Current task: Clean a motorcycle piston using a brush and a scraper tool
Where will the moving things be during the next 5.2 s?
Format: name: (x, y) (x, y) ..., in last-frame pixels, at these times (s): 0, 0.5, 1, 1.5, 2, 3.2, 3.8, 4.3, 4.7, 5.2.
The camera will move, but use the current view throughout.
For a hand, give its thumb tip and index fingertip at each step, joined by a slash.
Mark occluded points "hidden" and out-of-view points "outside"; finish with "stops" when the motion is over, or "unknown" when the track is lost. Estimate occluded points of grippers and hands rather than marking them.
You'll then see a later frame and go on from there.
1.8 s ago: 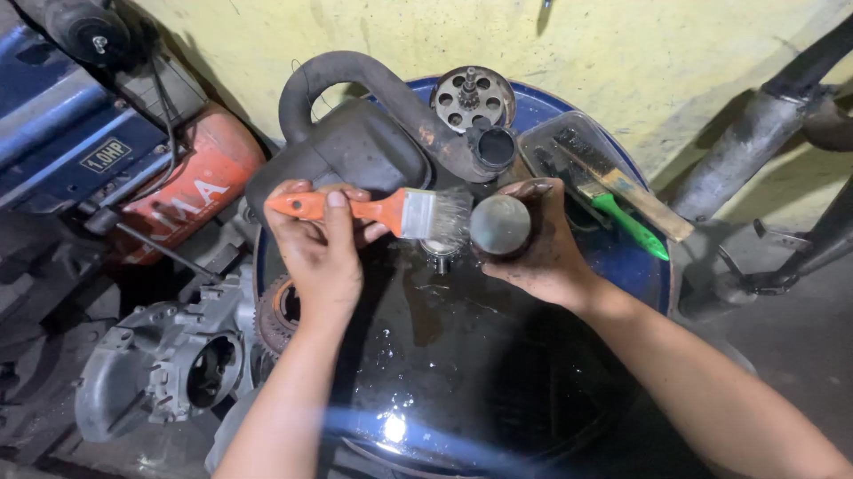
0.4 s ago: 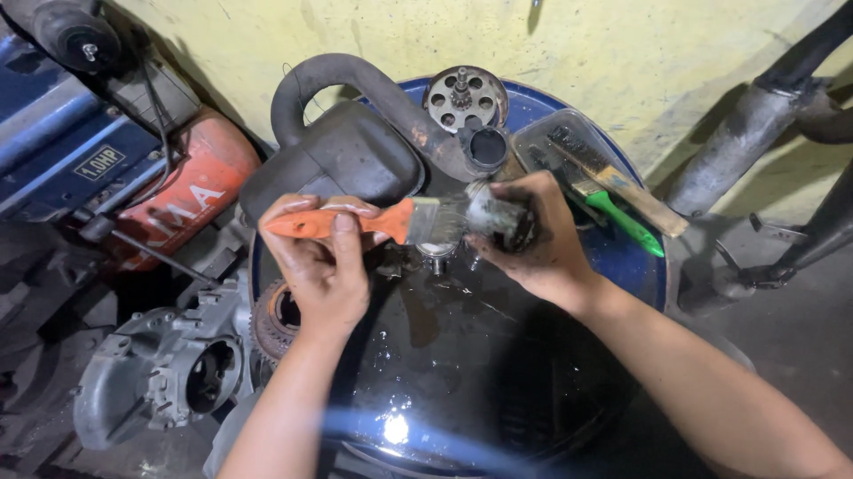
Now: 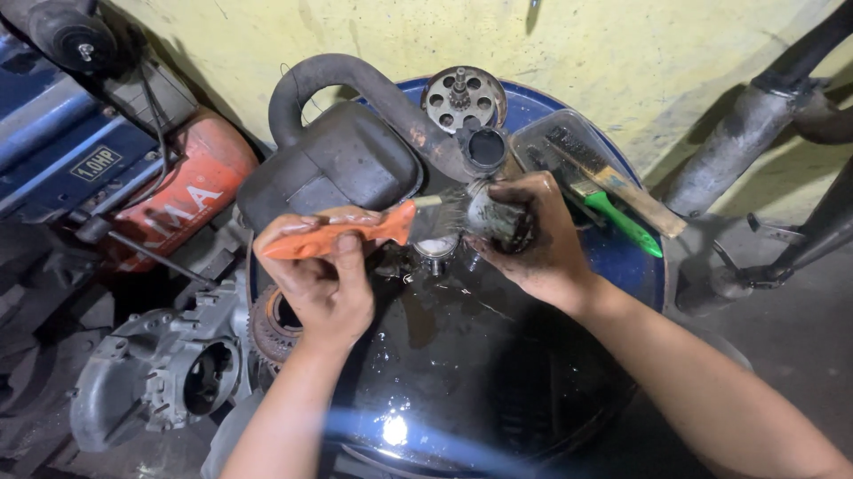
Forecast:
orange-handled paintbrush: (371, 232) (368, 233) (359, 216) (360, 217) (359, 214) (381, 220) (385, 222) (380, 219) (352, 214) (345, 209)
metal motorcycle piston: (500, 220) (498, 220) (501, 216) (494, 229) (482, 236) (499, 219) (495, 224) (493, 224) (487, 225) (495, 222)
left hand: (354, 228)/(317, 224) (351, 234)/(313, 232) (302, 208)/(273, 202) (300, 211)/(276, 200) (298, 209)/(273, 195) (340, 208)/(308, 205) (346, 203)/(312, 196) (343, 205)/(309, 199) (316, 196)/(277, 195) (299, 196)/(268, 195)
right hand: (472, 238)/(499, 195) (471, 243)/(498, 196) (468, 248)/(478, 188) (499, 253)/(479, 195) (493, 227)/(473, 192) (479, 223)/(486, 183) (470, 233)/(473, 193) (481, 222)/(478, 193) (506, 223)/(487, 196) (467, 269)/(482, 182)

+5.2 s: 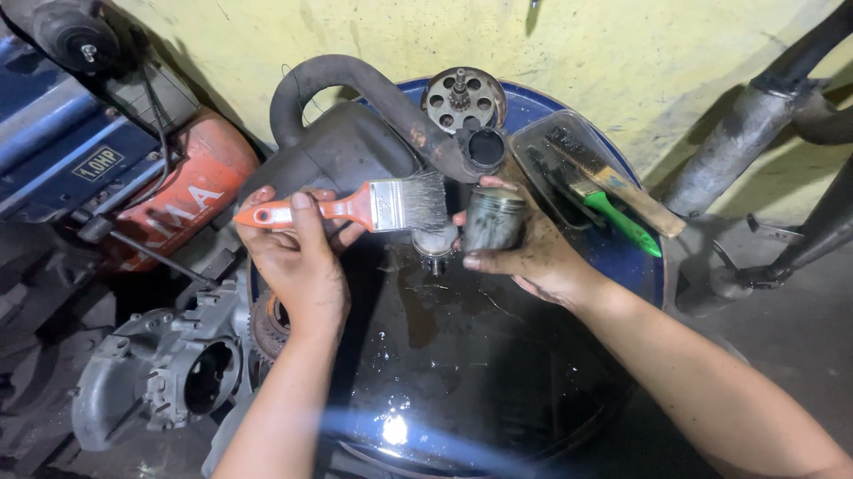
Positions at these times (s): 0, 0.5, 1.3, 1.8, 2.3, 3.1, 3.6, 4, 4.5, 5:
orange-handled paintbrush: (344, 209) (363, 215) (394, 232) (393, 229) (383, 224) (389, 224) (354, 214) (346, 211) (347, 207) (363, 211)
metal motorcycle piston: (493, 222) (490, 235) (480, 255) (476, 258) (474, 259) (487, 248) (482, 253) (486, 246) (479, 238) (475, 233)
left hand: (298, 196)/(267, 195) (314, 203)/(288, 192) (356, 211)/(326, 200) (359, 205)/(331, 193) (352, 201)/(322, 191) (358, 205)/(327, 194) (313, 195)/(282, 184) (306, 193)/(273, 186) (298, 195)/(271, 191) (316, 196)/(293, 182)
right hand: (465, 269)/(480, 182) (458, 283)/(464, 231) (453, 279)/(466, 223) (458, 283)/(463, 233) (452, 284)/(457, 238) (466, 277)/(465, 221) (461, 284)/(463, 231) (454, 279)/(460, 223) (469, 275)/(465, 193) (479, 279)/(467, 194)

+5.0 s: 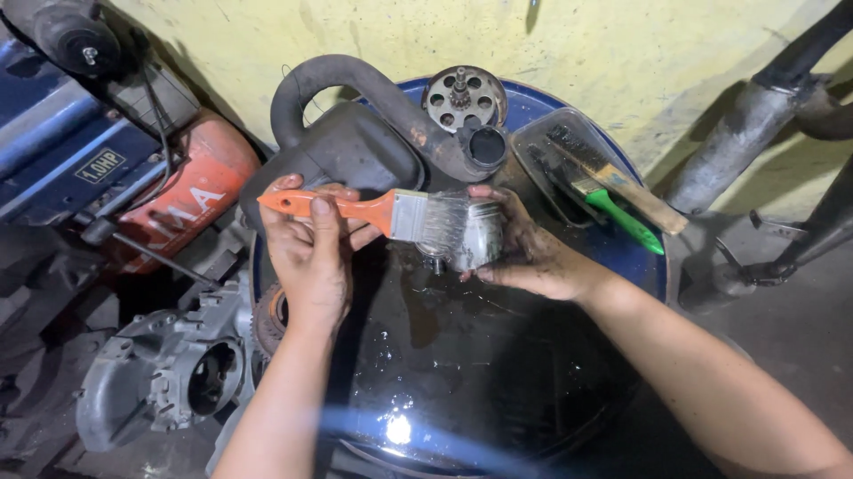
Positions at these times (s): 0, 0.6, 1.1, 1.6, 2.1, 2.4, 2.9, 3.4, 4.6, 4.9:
orange-handled paintbrush: (365, 212) (350, 207) (350, 209) (354, 208) (355, 208) (364, 203) (556, 137) (559, 161) (435, 207) (422, 213)
metal motorcycle piston: (477, 233) (486, 227) (488, 226) (488, 225) (484, 233) (490, 234) (491, 235) (490, 236) (495, 229) (493, 227)
left hand: (318, 197)/(295, 183) (294, 199)/(279, 184) (293, 199)/(278, 185) (301, 197)/(280, 182) (300, 198)/(277, 184) (314, 207)/(271, 192) (554, 135)/(546, 110) (555, 167)/(559, 166) (421, 224)/(390, 216) (379, 223)/(328, 188)
right hand: (481, 279)/(469, 193) (482, 277)/(480, 166) (453, 278)/(461, 195) (471, 259)/(473, 190) (471, 261)/(470, 201) (469, 261)/(481, 202) (474, 266)/(482, 208) (473, 259)/(483, 205) (462, 252)/(471, 209) (462, 255)/(474, 210)

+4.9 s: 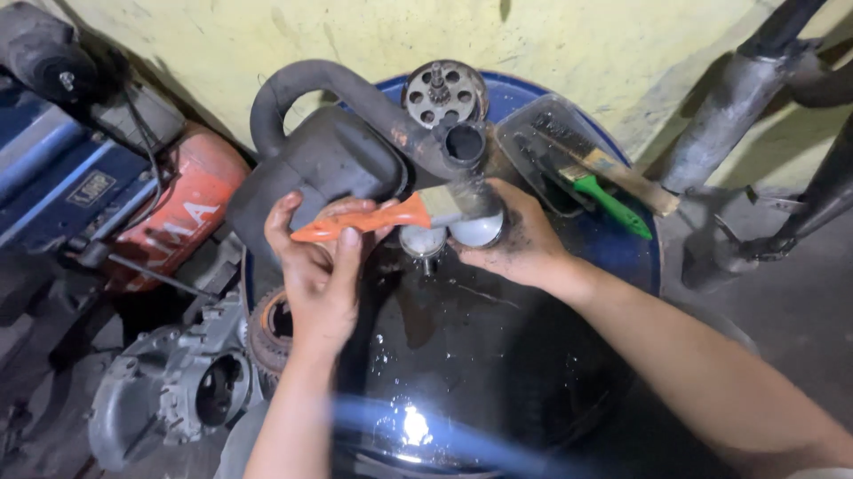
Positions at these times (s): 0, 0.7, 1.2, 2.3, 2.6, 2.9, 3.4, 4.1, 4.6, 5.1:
orange-handled paintbrush: (397, 216) (400, 220) (404, 221) (380, 212) (384, 213) (376, 213) (377, 213) (368, 216) (386, 234) (376, 228)
metal motorcycle piston: (477, 222) (480, 219) (483, 220) (476, 220) (469, 225) (469, 224) (474, 215) (475, 228) (471, 233) (478, 239)
left hand: (354, 229)/(301, 197) (375, 219)/(330, 200) (375, 220)/(338, 203) (364, 216)/(309, 203) (375, 223)/(328, 231) (370, 217)/(325, 227) (352, 220)/(312, 219) (325, 211)/(292, 195) (350, 218)/(309, 180) (340, 218)/(296, 181)
right hand: (448, 253)/(457, 206) (452, 255)/(457, 201) (455, 252)/(456, 193) (450, 251)/(462, 198) (451, 253)/(458, 201) (452, 254)/(464, 200) (451, 246)/(466, 176) (501, 185)/(462, 179) (491, 186)/(453, 190) (483, 185)/(442, 197)

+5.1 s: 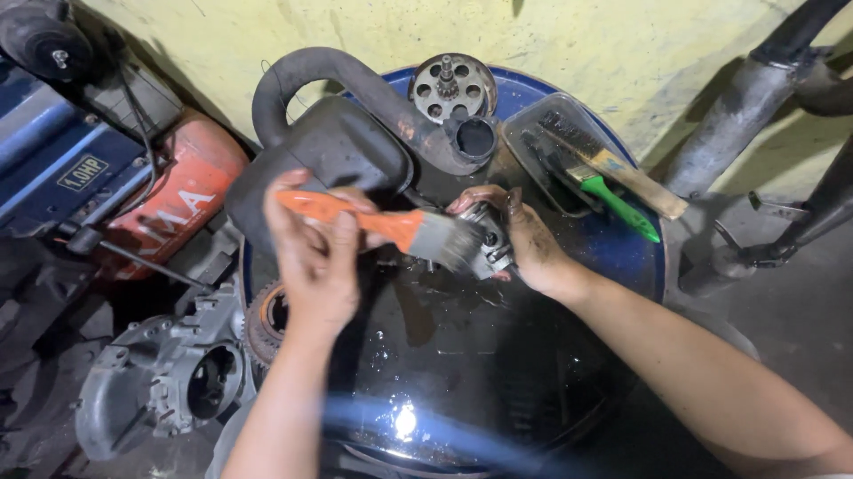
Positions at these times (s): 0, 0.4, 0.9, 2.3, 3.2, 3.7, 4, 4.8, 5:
orange-handled paintbrush: (382, 224) (379, 224) (362, 217) (376, 220) (376, 223) (361, 214) (363, 211) (387, 222) (389, 226)
metal motorcycle piston: (484, 238) (479, 224) (479, 221) (487, 222) (477, 227) (486, 229) (489, 226) (500, 228) (499, 225)
left hand: (346, 212)/(301, 173) (342, 209)/(300, 174) (316, 202)/(278, 176) (333, 204)/(295, 181) (339, 210)/(294, 178) (311, 205)/(277, 188) (318, 206)/(289, 193) (339, 215)/(298, 197) (342, 220)/(306, 203)
right hand: (492, 183)/(447, 194) (486, 205)/(463, 175) (473, 211)/(457, 182) (502, 177)/(471, 175) (504, 181)/(472, 184) (500, 224)/(459, 182) (477, 236)/(471, 189) (513, 206)/(478, 198) (514, 193)/(478, 189)

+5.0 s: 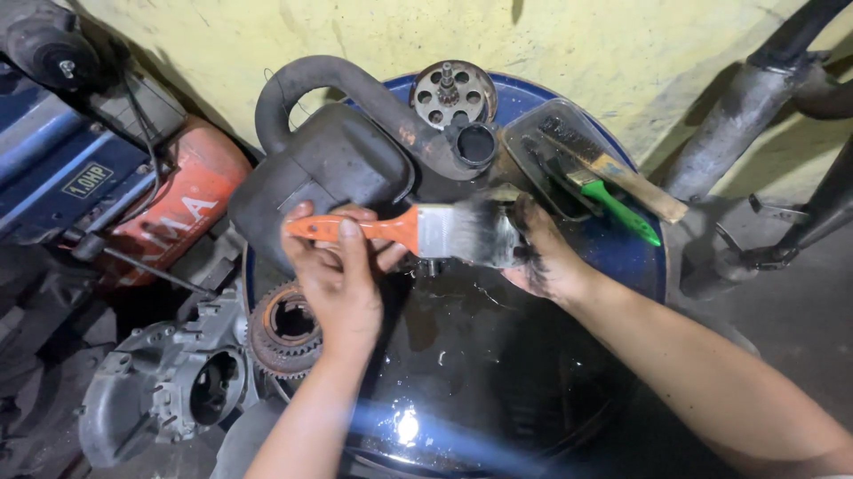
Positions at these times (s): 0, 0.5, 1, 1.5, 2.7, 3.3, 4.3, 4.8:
orange-handled paintbrush: (391, 230) (387, 232) (398, 248) (379, 233) (382, 228) (365, 226) (388, 234) (374, 226)
metal motorcycle piston: (500, 229) (481, 232) (474, 233) (483, 233) (491, 223) (488, 227) (486, 233) (496, 233)
left hand: (344, 224)/(308, 207) (345, 220)/(300, 195) (371, 229)/(324, 191) (339, 216)/(290, 183) (337, 219)/(296, 201) (320, 211)/(273, 193) (346, 220)/(307, 193) (327, 216)/(292, 201)
right hand: (514, 196)/(479, 193) (503, 186)/(456, 184) (500, 186)/(456, 195) (516, 183)/(465, 189) (508, 191)/(475, 194) (489, 211)/(468, 202) (486, 189)/(465, 206) (477, 239)/(461, 219)

